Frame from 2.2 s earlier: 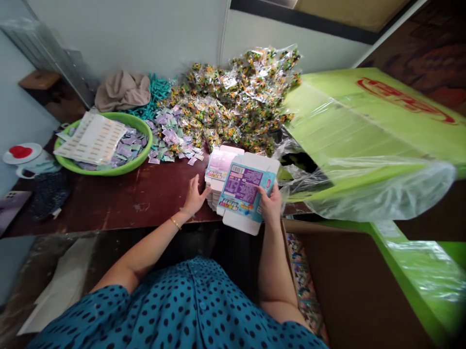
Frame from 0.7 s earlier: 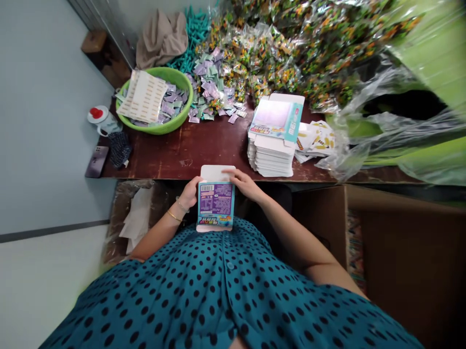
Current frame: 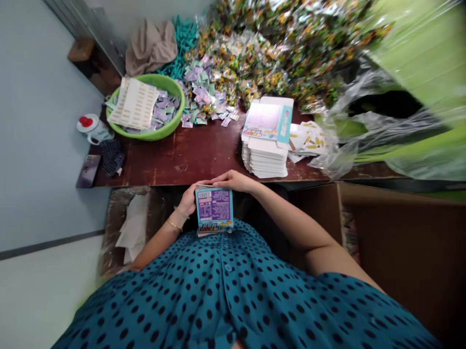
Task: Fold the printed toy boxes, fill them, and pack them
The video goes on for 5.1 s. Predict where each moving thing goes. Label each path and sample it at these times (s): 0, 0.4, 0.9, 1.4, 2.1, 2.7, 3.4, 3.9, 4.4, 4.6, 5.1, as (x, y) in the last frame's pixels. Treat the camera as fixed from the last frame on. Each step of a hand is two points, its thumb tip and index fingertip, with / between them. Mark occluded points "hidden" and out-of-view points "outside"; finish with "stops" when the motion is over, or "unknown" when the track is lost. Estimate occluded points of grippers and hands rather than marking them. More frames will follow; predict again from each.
printed teal toy box: (215, 207) (215, 207) (217, 207) (218, 208) (219, 208) (220, 210) (225, 205) (221, 207) (224, 209) (223, 208) (224, 213)
left hand: (201, 185)/(208, 182) (201, 183)/(204, 185) (199, 186)/(206, 184) (202, 184)/(203, 179) (206, 185)/(204, 177) (213, 193)/(207, 178) (215, 185)/(217, 184) (214, 186)/(211, 176) (214, 183)/(214, 180) (210, 185)/(210, 183) (209, 186)/(212, 184)
right hand: (212, 186)/(209, 188) (215, 185)/(208, 179) (213, 184)/(209, 186) (217, 185)/(211, 183) (219, 183)/(215, 181) (219, 186)/(215, 186) (228, 189)/(225, 180) (222, 185)/(216, 178) (229, 187)/(222, 184) (234, 187)/(229, 181) (236, 188)/(230, 186)

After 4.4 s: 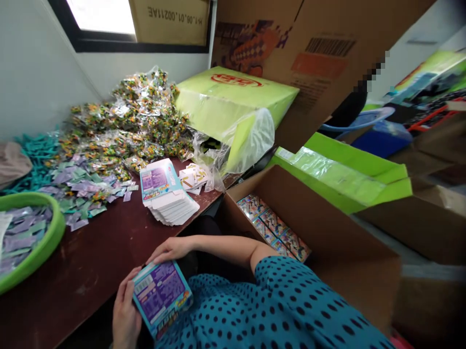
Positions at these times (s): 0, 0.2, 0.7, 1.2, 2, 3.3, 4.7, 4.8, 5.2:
printed teal toy box: (162, 296) (159, 295) (165, 299) (165, 296) (112, 253) (85, 303) (88, 280) (92, 272) (97, 267)
left hand: (133, 277)/(136, 270) (130, 283)/(133, 277) (129, 286)/(137, 276) (125, 295)/(140, 292) (39, 335)/(49, 308) (120, 296)/(121, 285) (45, 302)/(67, 288) (52, 293)/(73, 281) (67, 285)/(83, 275)
right hand: (154, 265)/(147, 266) (156, 263)/(152, 258) (158, 263)/(156, 262) (161, 278)/(158, 271) (117, 279)/(109, 263) (145, 266)/(135, 249) (190, 189)/(187, 184) (195, 189)/(191, 186) (191, 188)/(191, 186)

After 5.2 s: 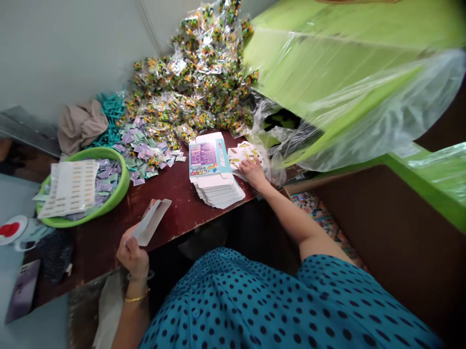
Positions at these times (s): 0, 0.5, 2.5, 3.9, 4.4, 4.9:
printed teal toy box: (150, 224) (149, 224) (115, 243) (117, 230) stops
clear bag of colorful toy parts: hidden hidden hidden (168, 206) (178, 204) (170, 205)
left hand: (129, 236)/(140, 229) (129, 238)/(139, 230) (62, 278)/(88, 254) (172, 209)/(172, 214) (178, 215)/(181, 207) (182, 213)/(172, 200)
right hand: (240, 170)/(239, 167) (242, 164)/(243, 155) (139, 180)/(135, 176) (239, 126)/(234, 129) unknown

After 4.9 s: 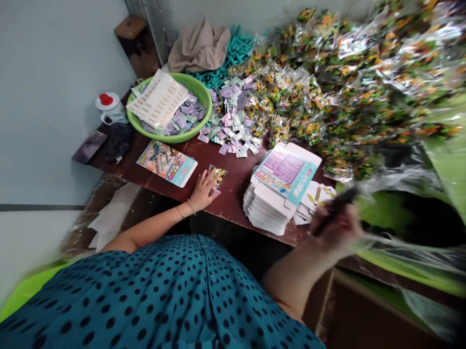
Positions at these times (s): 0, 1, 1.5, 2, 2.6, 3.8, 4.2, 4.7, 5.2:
printed teal toy box: (167, 163) (161, 162) (145, 159) (160, 163) (158, 159) (173, 165) (175, 169) (178, 157) (178, 167)
clear bag of colorful toy parts: (216, 176) (201, 174) (201, 174) (201, 174) (201, 174) (201, 174) (203, 179) hidden hidden
black plastic toy piece: (335, 209) (230, 176) (198, 166) (198, 166) (198, 166) (198, 166) (192, 166) (182, 165) (172, 165)
teal plastic tool: hidden hidden hidden (214, 76) (241, 104) (190, 172) hidden hidden hidden
left hand: (219, 190)/(220, 173) (191, 187)/(196, 174) (142, 166)/(151, 163) (173, 188)/(182, 177) (174, 186)/(181, 176) (171, 168)/(178, 161) (189, 182)/(194, 176) (173, 148)/(180, 149) (159, 137)/(170, 139)
right hand: (343, 206)/(336, 195) (240, 156)/(237, 154) (248, 125)/(248, 121) (213, 81)/(211, 79) (246, 124)/(246, 116) (200, 189)/(190, 178) (209, 182)/(198, 171) (182, 159)/(181, 139) (174, 171)/(182, 167)

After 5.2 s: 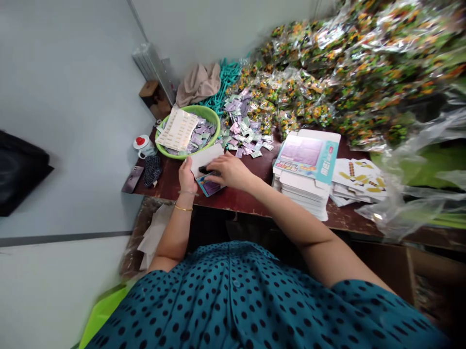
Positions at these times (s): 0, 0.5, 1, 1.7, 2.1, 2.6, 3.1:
printed teal toy box: (208, 173) (213, 172) (211, 176) (214, 175) (213, 176) (196, 175) (191, 178)
left hand: (188, 154)/(195, 154) (210, 165)/(206, 159) (208, 166)/(210, 159) (207, 166)/(212, 157) (207, 177)/(209, 170) (197, 186)/(194, 174) (245, 184)/(245, 176)
right hand: (206, 176)/(210, 173) (234, 151)/(225, 144) (213, 169)/(204, 164) (212, 167)/(206, 163) (219, 175)/(208, 165) (283, 163)/(309, 145) (326, 167)/(336, 161)

